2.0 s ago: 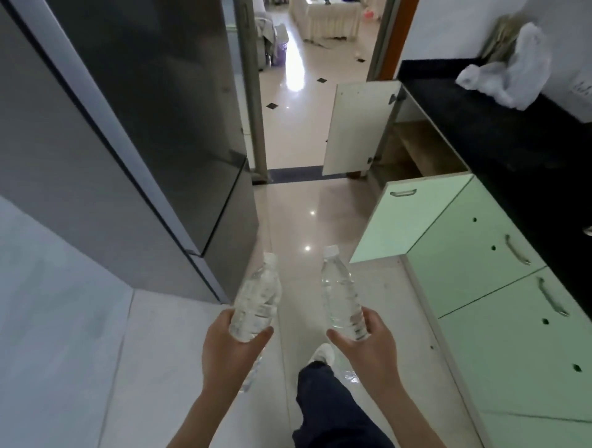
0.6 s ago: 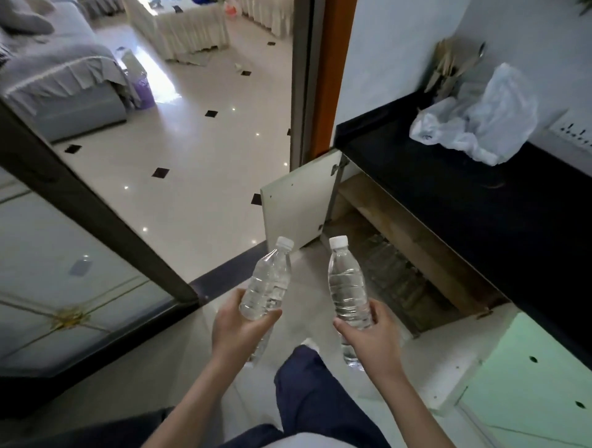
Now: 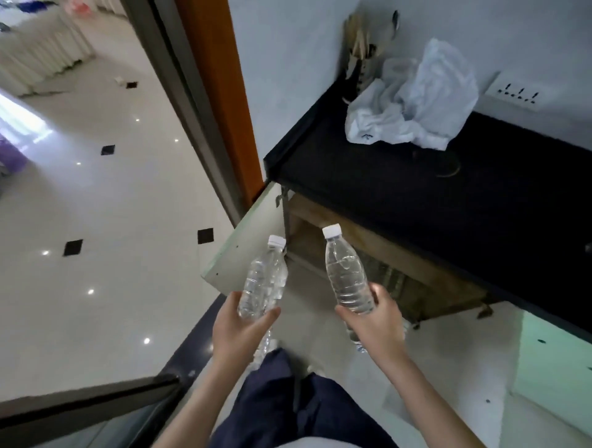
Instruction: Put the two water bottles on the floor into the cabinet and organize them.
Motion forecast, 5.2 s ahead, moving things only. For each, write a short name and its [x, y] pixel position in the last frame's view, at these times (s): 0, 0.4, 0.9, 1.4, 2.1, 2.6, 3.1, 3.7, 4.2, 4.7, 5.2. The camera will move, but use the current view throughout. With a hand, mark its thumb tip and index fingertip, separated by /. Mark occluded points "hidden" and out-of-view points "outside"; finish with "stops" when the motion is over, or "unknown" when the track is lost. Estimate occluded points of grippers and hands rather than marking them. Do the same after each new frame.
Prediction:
clear water bottle with white cap: [262, 291] [305, 272] [322, 290] [328, 278] [342, 252] stops
clear ribbed water bottle with white cap: [350, 282] [371, 294] [362, 310] [363, 297] [379, 271] stops
left hand: [279, 309]/[261, 302] [309, 284]/[298, 274] [325, 299]/[320, 294] [330, 288]/[325, 285] [345, 259]/[343, 258] [351, 251]/[349, 251] [345, 259]/[345, 249] [373, 290]/[380, 275] [376, 284]/[385, 272] [370, 284]/[378, 271] [369, 281]/[377, 270]
right hand: [338, 309]/[355, 300] [354, 306]/[368, 301] [352, 315]/[362, 314] [353, 301]/[361, 298] [368, 276]/[373, 274] [375, 269]/[380, 267] [374, 274]/[378, 270] [388, 299]/[393, 294] [388, 295]/[395, 288] [379, 293]/[390, 287] [376, 288]/[385, 283]

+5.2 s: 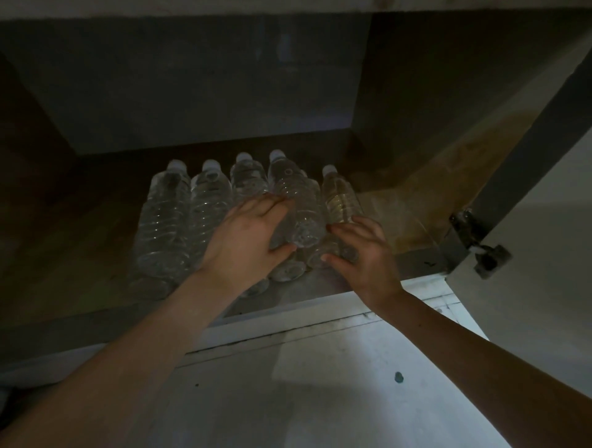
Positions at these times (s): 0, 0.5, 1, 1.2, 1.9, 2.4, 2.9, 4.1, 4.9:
left hand: [292, 246]/[289, 199] [278, 270]/[252, 214] [277, 268]/[249, 212] [276, 265]/[249, 211] [263, 270]/[241, 220] [237, 290]/[234, 275] [232, 279]/[232, 268] [226, 278]/[223, 263] [190, 276]/[146, 238]
right hand: [322, 254]/[330, 227] [304, 269]/[327, 230] [301, 259]/[328, 228] [300, 257]/[327, 228] [305, 259]/[323, 232] [292, 277]/[289, 249] [294, 268]/[285, 248] [270, 271]/[268, 258] [243, 268]/[239, 248]

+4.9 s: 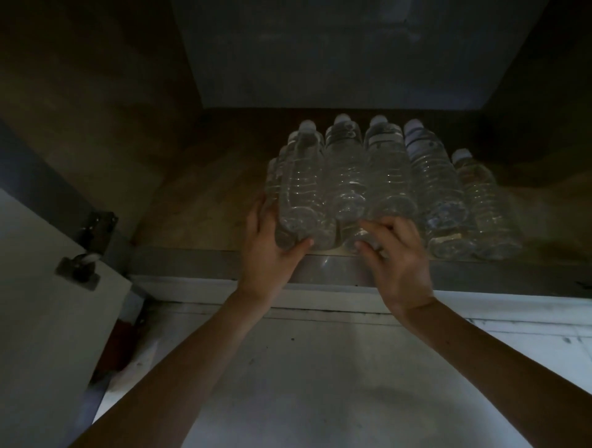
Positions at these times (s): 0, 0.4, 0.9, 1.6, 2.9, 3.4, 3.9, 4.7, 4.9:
left hand: [315, 238]/[281, 193] [313, 237]/[281, 194] [303, 241]/[267, 199] [312, 230]/[288, 174] [355, 208]/[338, 157] [397, 204]/[402, 155] [400, 211]/[405, 169] [459, 218]/[455, 162] [457, 218]/[454, 165]
right hand: [364, 241]/[366, 221] [360, 237]/[361, 217] [367, 239]/[366, 219] [347, 210]/[349, 164] [436, 187]/[439, 153] [443, 216]/[448, 170] [443, 218]/[450, 172] [510, 220]/[509, 196] [502, 218]/[497, 197]

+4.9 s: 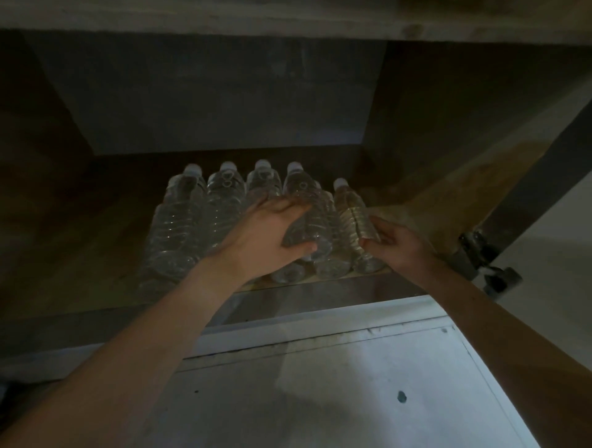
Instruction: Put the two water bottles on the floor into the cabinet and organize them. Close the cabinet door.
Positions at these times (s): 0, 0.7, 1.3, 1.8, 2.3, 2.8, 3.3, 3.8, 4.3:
left hand: [317, 243]/[312, 197] [319, 240]/[315, 197] [318, 242]/[309, 197] [313, 244]/[306, 200] [312, 244]/[305, 203] [272, 247]/[260, 208] [265, 241]/[255, 213] [249, 388]/[241, 351] unknown
right hand: [361, 236]/[359, 218] [345, 243]/[345, 218] [344, 254]/[346, 225] [339, 261]/[352, 226] [340, 256]/[352, 224] [285, 241]/[293, 196] [292, 231]/[297, 197] [327, 345]/[341, 309] unknown

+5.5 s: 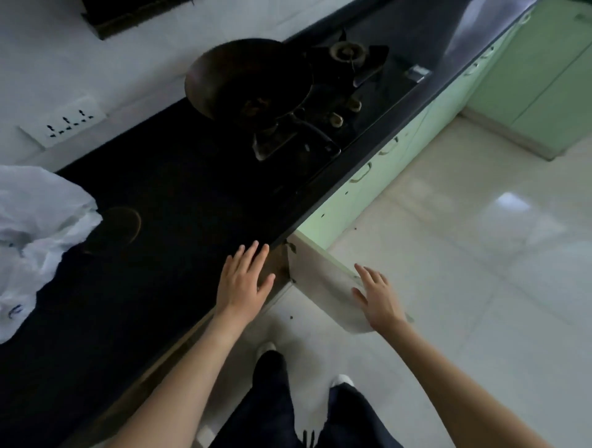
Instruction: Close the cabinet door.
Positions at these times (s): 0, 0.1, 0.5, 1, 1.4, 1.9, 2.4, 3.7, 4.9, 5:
light green cabinet door: [333, 285] [333, 283] [323, 291] [283, 311] [266, 306] [250, 302] [261, 288] [264, 292] stops
left hand: [271, 275]/[264, 247] [265, 269]/[259, 245] [244, 279]/[248, 258] [202, 306]/[209, 286] [187, 309]/[195, 288] [187, 310]/[194, 288] [187, 310]/[193, 288] [15, 435]/[18, 416] outside outside
right hand: [354, 289]/[358, 266] [355, 293]/[362, 271] [346, 308]/[349, 290] [280, 352]/[285, 317] [243, 338]/[259, 307] [208, 323]/[235, 292] [202, 320]/[221, 289] [85, 365]/[92, 336] [103, 397]/[80, 395] [103, 398]/[80, 396]

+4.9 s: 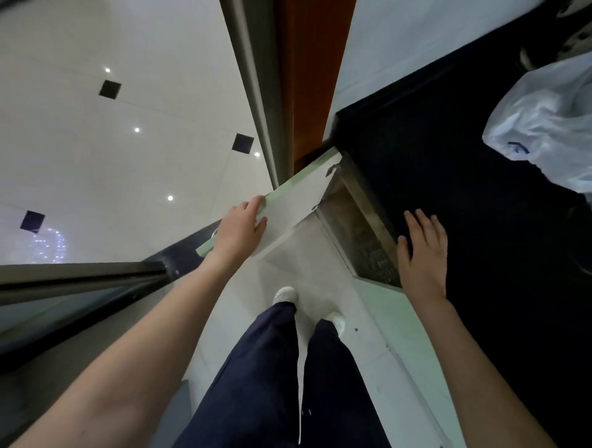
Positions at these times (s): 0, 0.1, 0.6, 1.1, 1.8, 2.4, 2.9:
light green cabinet door: [282, 205] [290, 204] [321, 220] [336, 221] [345, 226] [349, 232] [347, 222]
left hand: [264, 216]/[262, 199] [268, 225]/[269, 206] [340, 285]/[333, 252] [379, 297]/[365, 261] [415, 286]/[392, 254] [421, 280]/[399, 249] [414, 293]/[409, 258]
right hand: [405, 237]/[411, 214] [404, 236]/[411, 214] [428, 279]/[428, 254] [443, 299]/[446, 272] stops

